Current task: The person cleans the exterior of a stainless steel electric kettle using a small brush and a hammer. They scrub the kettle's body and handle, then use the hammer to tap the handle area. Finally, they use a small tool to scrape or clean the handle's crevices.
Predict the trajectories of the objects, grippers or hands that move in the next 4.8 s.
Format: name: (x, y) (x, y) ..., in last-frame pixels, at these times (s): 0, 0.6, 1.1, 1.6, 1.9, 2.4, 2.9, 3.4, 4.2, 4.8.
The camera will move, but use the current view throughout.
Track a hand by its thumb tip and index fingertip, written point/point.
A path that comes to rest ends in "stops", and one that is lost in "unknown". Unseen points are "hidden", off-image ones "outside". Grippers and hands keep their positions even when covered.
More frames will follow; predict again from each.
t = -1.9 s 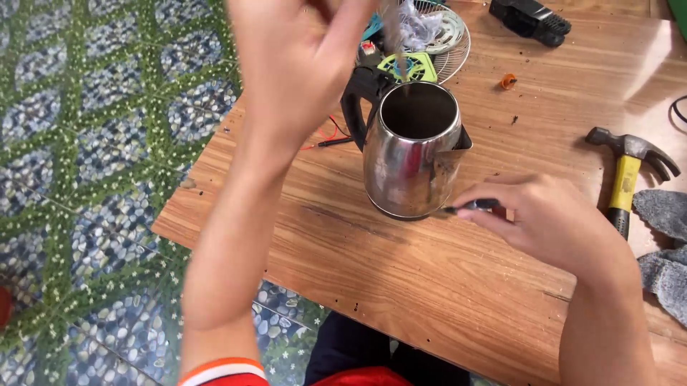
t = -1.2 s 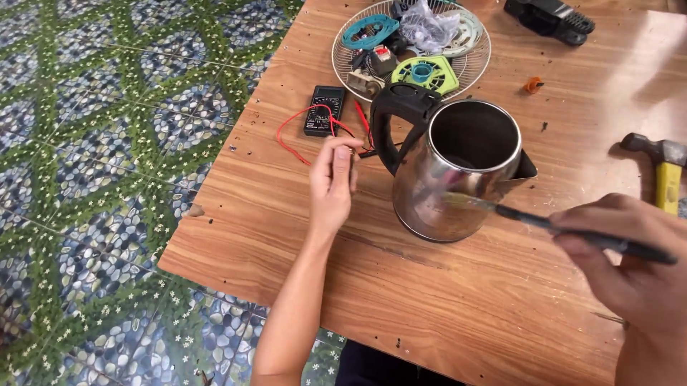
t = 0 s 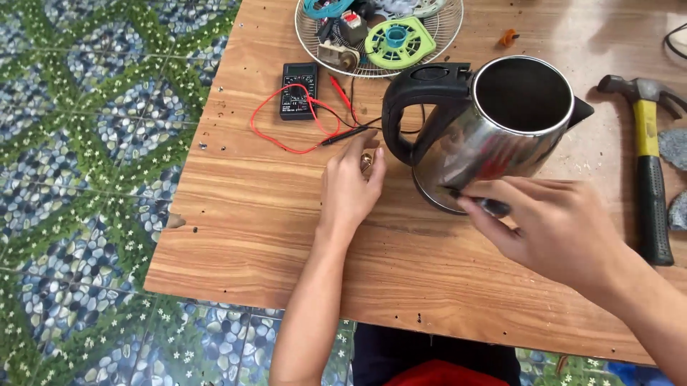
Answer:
small black-handled paintbrush: (472, 199) (481, 159) (531, 217) (543, 231) (534, 237) (569, 233) (575, 269) (559, 265) (578, 258) (537, 268)
thin tester screwdriver with brass cap: (366, 162) (357, 162) (363, 161) (353, 164) (348, 164) (351, 165) (354, 166) stops
left hand: (377, 154)/(375, 136) (368, 151)/(365, 125) (372, 152)/(368, 126) (361, 150)/(355, 126) (359, 149)/(354, 126) (362, 149)/(358, 127) (365, 149)/(363, 128) (363, 151)/(363, 132) (366, 152)/(367, 136) (367, 151)/(369, 136)
right hand: (485, 203)/(485, 193) (455, 186)/(456, 177) (527, 222)/(530, 204) (560, 245)/(558, 227) (556, 251)/(547, 232) (587, 246)/(579, 227) (580, 297)/(582, 274) (574, 282)/(574, 271) (568, 281)/(564, 266) (552, 289)/(545, 277)

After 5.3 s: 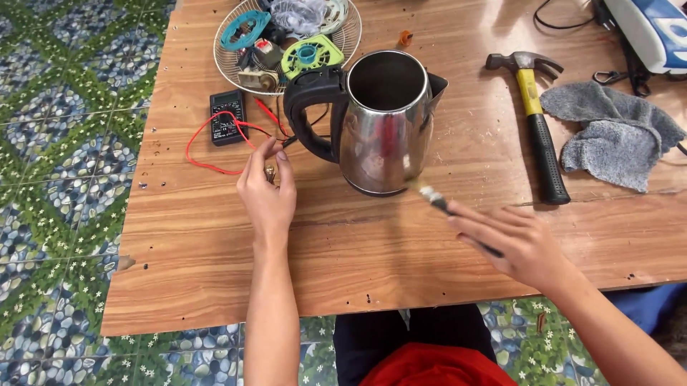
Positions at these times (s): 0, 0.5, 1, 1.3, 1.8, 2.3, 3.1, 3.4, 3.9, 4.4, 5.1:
small black-handled paintbrush: (452, 214) (468, 204) (441, 207) (416, 202) (406, 201) (406, 199) (505, 175) (487, 197) (474, 201) (452, 205) (478, 154)
thin tester screwdriver with brass cap: (269, 174) (267, 174) (268, 172) (256, 172) (245, 183) (269, 176) (244, 114) (340, 38) (356, 39) (304, 30) (295, 124)
left hand: (277, 154)/(275, 141) (275, 154)/(274, 142) (276, 155)/(276, 146) (260, 154)/(275, 174) (245, 164)/(269, 182) (278, 156)/(276, 180) (251, 131)/(260, 105) outside outside/(335, 1) (313, 74)/(312, 42) (313, 105)/(291, 79)
right hand: (464, 233)/(453, 217) (468, 233)/(458, 219) (447, 238)/(434, 224) (430, 216)/(422, 206) (425, 214)/(414, 197) (419, 210)/(409, 198) (521, 185)/(506, 180) (498, 203)/(490, 194) (498, 209)/(487, 197) (461, 212)/(450, 200) (478, 184)/(466, 174)

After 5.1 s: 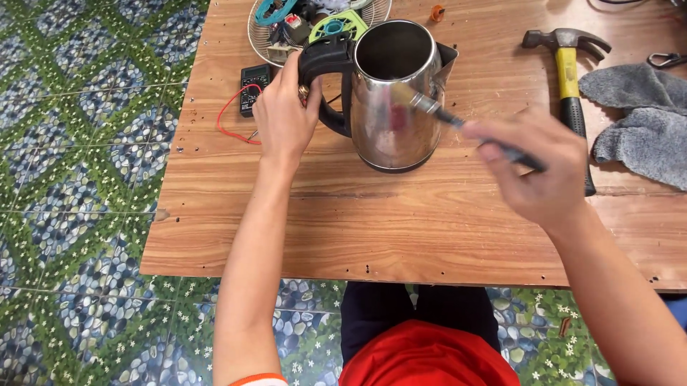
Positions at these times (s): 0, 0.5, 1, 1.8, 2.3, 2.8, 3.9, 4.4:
stainless steel electric kettle: (394, 96) (394, 96) (394, 96) (394, 96) (394, 96) (394, 96) (394, 96) (404, 109)
small black-handled paintbrush: (464, 128) (463, 60) (408, 17) (492, 136) (507, 154) (499, 165) (494, 168) (552, 129)
thin tester screwdriver with brass cap: (301, 94) (302, 90) (302, 89) (395, 332) hidden hidden (424, 370) (350, 139)
left hand: (318, 76)/(298, 50) (317, 75)/(318, 32) (316, 75)/(318, 33) (468, 363)/(470, 343) (461, 287)/(440, 280) (466, 302)/(444, 283) (455, 374)/(430, 381) (427, 115)/(422, 83)
right hand: (463, 158)/(450, 147) (475, 67)/(456, 61) outside/(413, 6) (498, 149)/(483, 145) (526, 145)/(508, 152) (514, 161)/(498, 157) (483, 173)/(483, 169) (592, 114)/(574, 125)

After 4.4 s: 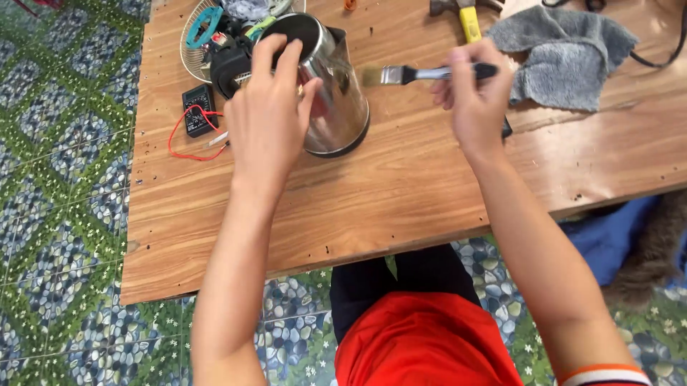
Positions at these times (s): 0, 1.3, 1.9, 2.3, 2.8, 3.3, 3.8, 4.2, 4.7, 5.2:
stainless steel electric kettle: (324, 91) (297, 109) stops
small black-handled paintbrush: (426, 74) (360, 28) (352, 42) (353, 24) (344, 67) (335, 84) (333, 97) (329, 102) (326, 74) (340, 84)
thin tester screwdriver with brass cap: (252, 121) (231, 110) (235, 110) (236, 115) (236, 115) (238, 116) stops
left hand: (317, 86)/(299, 57) (289, 82)/(283, 85) (289, 78)/(281, 87) (289, 84)/(279, 95) (292, 83)/(286, 89) (292, 81)/(284, 92) (292, 79)/(284, 91) (291, 86)/(285, 91) (292, 91)/(283, 93) (291, 85)/(283, 94)
right hand: (450, 52)/(443, 66) outside/(364, 12) (348, 20)/(353, 38) (364, 2)/(362, 22) (349, 83)/(335, 80) (343, 92)/(327, 92) (346, 101)/(334, 102) (349, 100)/(325, 105) (336, 76)/(326, 79) (354, 80)/(336, 88)

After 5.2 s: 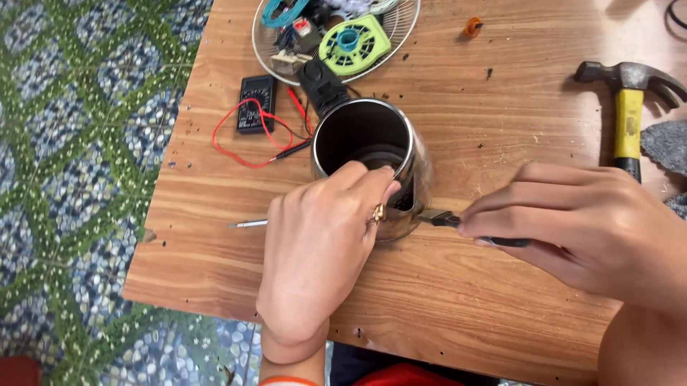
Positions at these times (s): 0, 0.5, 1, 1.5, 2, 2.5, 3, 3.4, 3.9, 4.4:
small black-handled paintbrush: (464, 225) (439, 249) (447, 236) (468, 194) (477, 191) (480, 167) (494, 151) (521, 148) (527, 134) (512, 149)
right hand: (489, 229)/(457, 229) (464, 261)/(437, 258) (467, 251)/(443, 241) (489, 205)/(468, 204) (470, 202)/(492, 178) (497, 166)/(502, 152) (518, 164)/(524, 152) (568, 141)/(570, 130) (572, 109)/(574, 107) (522, 135)/(530, 127)

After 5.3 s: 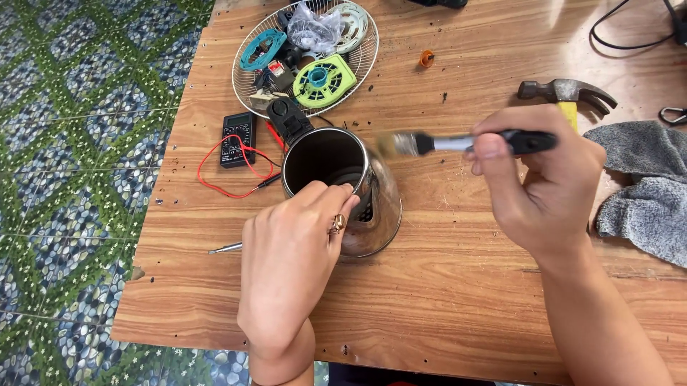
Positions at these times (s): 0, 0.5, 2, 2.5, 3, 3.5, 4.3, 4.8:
small black-handled paintbrush: (456, 144) (447, 174) (465, 198) (426, 205) (426, 214) (423, 228) (466, 183) (405, 216)
thin tester screwdriver with brass cap: (276, 238) (276, 236) (272, 240) (249, 245) (231, 245) stops
left hand: (350, 204)/(339, 211) (350, 204)/(339, 212) (308, 235)/(341, 184) (301, 233)/(320, 204) (287, 223)/(305, 204) stops
right hand: (475, 138)/(476, 137) (474, 157)/(473, 152) (504, 180)/(496, 171) (480, 206)/(474, 204) (453, 232)/(452, 219) (454, 227)/(453, 217) (503, 182)/(494, 171) (452, 216)/(452, 208)

